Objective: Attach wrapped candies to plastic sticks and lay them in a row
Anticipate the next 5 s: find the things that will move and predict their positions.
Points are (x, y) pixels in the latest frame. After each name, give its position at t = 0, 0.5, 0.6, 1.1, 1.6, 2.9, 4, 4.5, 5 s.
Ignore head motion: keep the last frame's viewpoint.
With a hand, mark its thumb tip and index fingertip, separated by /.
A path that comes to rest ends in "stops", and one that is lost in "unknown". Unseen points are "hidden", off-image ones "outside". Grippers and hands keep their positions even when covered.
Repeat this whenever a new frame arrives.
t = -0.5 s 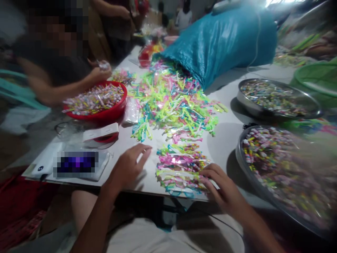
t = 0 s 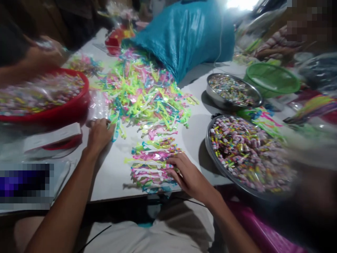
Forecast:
wrapped green plastic toy glasses: (148, 164) (140, 168) (140, 166) (172, 174) (152, 166) hidden hidden hidden hidden
wrapped green plastic toy glasses: (112, 124) (96, 129) (90, 130) (87, 167) (102, 186) (150, 183) (158, 244) outside outside
wrapped candy stick: hidden hidden hidden hidden hidden hidden (169, 250) outside outside
right hand: (169, 172)/(166, 164) (174, 173)/(169, 169) (173, 173)/(168, 169) (167, 170)/(167, 185) (170, 172)/(168, 166) unknown

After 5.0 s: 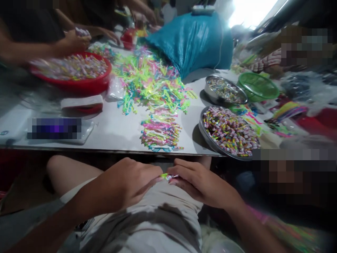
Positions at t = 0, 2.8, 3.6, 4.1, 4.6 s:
wrapped green plastic toy glasses: (163, 176) (132, 116) (139, 125) (144, 130) (149, 135)
wrapped candy stick: (172, 177) hidden (162, 131) hidden hidden
left hand: (159, 183)/(151, 189) (132, 97)/(128, 113) (140, 105)/(137, 123) unknown

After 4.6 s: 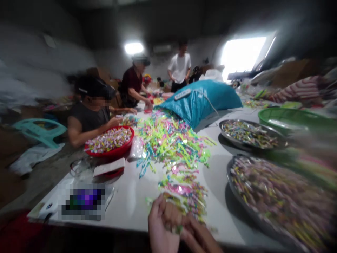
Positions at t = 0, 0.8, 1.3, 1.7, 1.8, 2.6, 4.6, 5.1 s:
wrapped green plastic toy glasses: (165, 215) (176, 189) (176, 188) (176, 188) (176, 188) hidden hidden hidden
wrapped blue plastic toy glasses: hidden (146, 159) (146, 160) (143, 161) (143, 164) (184, 219) (177, 196) hidden
left hand: (163, 193)/(162, 216) (147, 165)/(146, 164) (143, 171)/(146, 169) (145, 167)/(144, 166) (146, 165)/(147, 164) (182, 224)/(186, 226) (189, 230)/(177, 202) (152, 171)/(158, 168)

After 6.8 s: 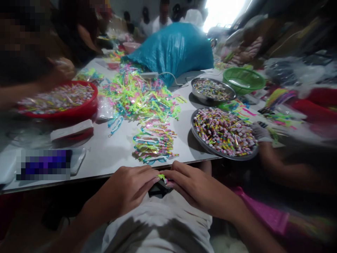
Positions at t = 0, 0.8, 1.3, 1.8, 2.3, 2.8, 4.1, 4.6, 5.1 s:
wrapped green plastic toy glasses: (160, 178) (158, 175) (160, 172) (153, 137) hidden hidden hidden hidden hidden
wrapped blue plastic toy glasses: (116, 126) (116, 126) (116, 126) (116, 123) (114, 125) (111, 129) (130, 138) (133, 140) (145, 135)
wrapped candy stick: hidden hidden hidden hidden hidden (207, 129) (152, 151) (151, 159) (162, 147)
left hand: (152, 183)/(159, 183) (155, 177)/(152, 184) (154, 176)/(154, 180) (115, 127)/(116, 129) unknown
right hand: (169, 187)/(160, 177) (166, 178)/(164, 177) (165, 175)/(163, 173) (165, 138)/(164, 136) (213, 130)/(213, 130) (204, 132)/(209, 133) (155, 156)/(147, 145) (153, 161)/(149, 164) (162, 151)/(160, 148)

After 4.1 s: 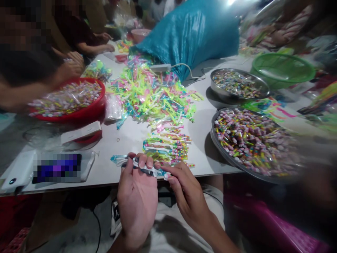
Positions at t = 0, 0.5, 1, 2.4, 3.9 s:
wrapped blue plastic toy glasses: (140, 165) (145, 167) (160, 155) (169, 141) (169, 141)
wrapped green plastic toy glasses: hidden hidden hidden (146, 140) (151, 164)
wrapped candy stick: (166, 175) (165, 183) (178, 164) hidden hidden
wrapped candy stick: hidden hidden hidden (223, 144) (172, 177)
left hand: (131, 158)/(135, 158) (138, 157)/(141, 162) (116, 145)/(133, 141) (145, 131)/(149, 130) (151, 152)/(153, 156)
right hand: (170, 180)/(161, 168) (168, 187)/(163, 188) (178, 170)/(174, 165) (224, 152)/(225, 146) (169, 181)/(164, 175)

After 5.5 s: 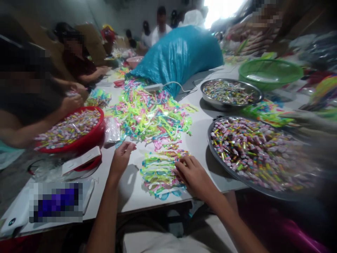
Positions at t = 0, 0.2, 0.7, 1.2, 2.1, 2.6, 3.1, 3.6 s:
wrapped pink plastic toy glasses: hidden hidden (151, 139) (127, 148) (121, 180) (123, 182) (129, 189) (129, 199)
wrapped candy stick: hidden hidden hidden (238, 145) (147, 194) (149, 196) (151, 205) (151, 216)
left hand: (134, 143)/(136, 146) (153, 137)/(153, 138) (148, 139)/(148, 141) (133, 150)/(130, 153) (121, 176)/(121, 168) (124, 177)/(125, 171) (123, 181)/(126, 179) (113, 182)/(126, 206)
right hand: (176, 169)/(175, 166) (186, 171)/(182, 162) (223, 148)/(224, 148) (231, 144)/(238, 147) (150, 202)/(140, 189) (151, 205)/(142, 192) (153, 213)/(146, 206) (156, 219)/(150, 220)

